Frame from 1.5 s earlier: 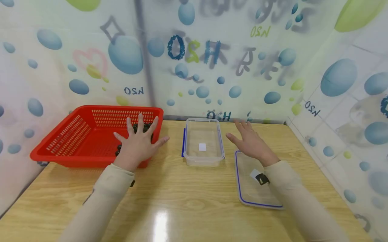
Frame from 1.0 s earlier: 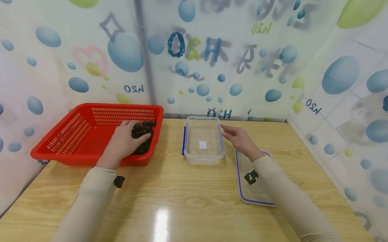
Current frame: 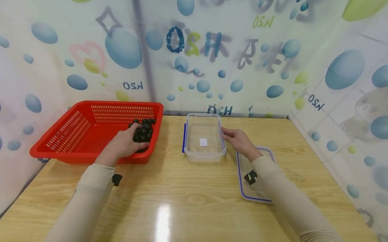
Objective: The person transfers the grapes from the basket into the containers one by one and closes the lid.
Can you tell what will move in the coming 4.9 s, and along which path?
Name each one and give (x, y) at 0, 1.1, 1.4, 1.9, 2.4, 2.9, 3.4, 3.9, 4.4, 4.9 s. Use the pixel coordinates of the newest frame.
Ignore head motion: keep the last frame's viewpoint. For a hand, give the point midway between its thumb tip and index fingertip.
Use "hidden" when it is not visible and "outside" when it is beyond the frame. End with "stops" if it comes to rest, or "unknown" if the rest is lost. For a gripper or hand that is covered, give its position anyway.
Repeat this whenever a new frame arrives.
bunch of dark grapes: (142, 134) (174, 100) (204, 110) (209, 124) (210, 127) (209, 129) (209, 129) (202, 132) stops
bunch of dark grapes: (147, 123) (147, 123) (147, 123) (147, 123) (147, 123) (147, 123) (147, 123) (147, 123) (147, 123) (147, 133)
left hand: (142, 136) (172, 97) (202, 107) (208, 122) (207, 126) (206, 127) (207, 128) (203, 114) (140, 111) (141, 130)

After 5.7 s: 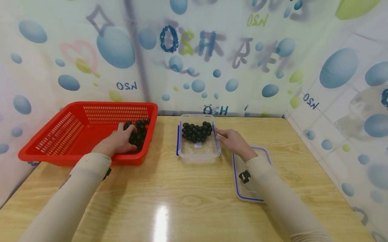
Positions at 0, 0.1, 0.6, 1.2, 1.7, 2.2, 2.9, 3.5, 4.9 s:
bunch of dark grapes: (137, 134) (137, 135) (136, 133) (134, 128) (131, 120) (130, 112) (190, 118) (202, 136) (204, 142)
left hand: (135, 140) (134, 140) (131, 138) (128, 133) (124, 126) (124, 119) (180, 126) (194, 143) (203, 138)

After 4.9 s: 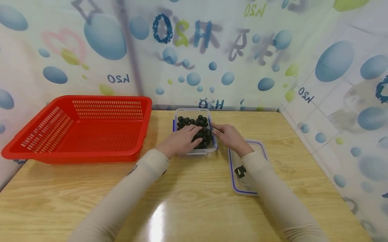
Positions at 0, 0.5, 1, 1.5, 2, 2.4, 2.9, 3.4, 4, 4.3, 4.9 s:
clear plastic lid with blue seal: (250, 167) (250, 167) (250, 167) (250, 167) (250, 167) (252, 166) (253, 162) (216, 126) (193, 120) (194, 117) (198, 91)
left hand: (199, 133) (197, 133) (199, 132) (203, 123) (225, 160) (226, 171) (228, 170) (189, 129) (169, 122) (170, 122) (166, 104)
right hand: (208, 127) (208, 127) (209, 127) (228, 128) (268, 155) (268, 164) (270, 155) (234, 122) (209, 117) (211, 113) (218, 98)

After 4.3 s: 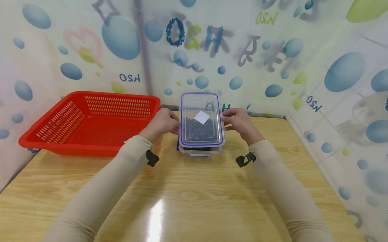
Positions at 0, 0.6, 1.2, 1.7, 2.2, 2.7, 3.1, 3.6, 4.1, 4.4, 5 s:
clear plastic lid with blue seal: (201, 119) (207, 93) (206, 113) (203, 125) (201, 128) stops
left hand: (177, 122) (175, 105) (178, 107) (183, 120) (183, 125) (179, 125) (178, 126) (178, 128) (181, 130) stops
right hand: (218, 116) (227, 101) (226, 109) (217, 119) (215, 123) (215, 126) (215, 125) (217, 127) (216, 126) stops

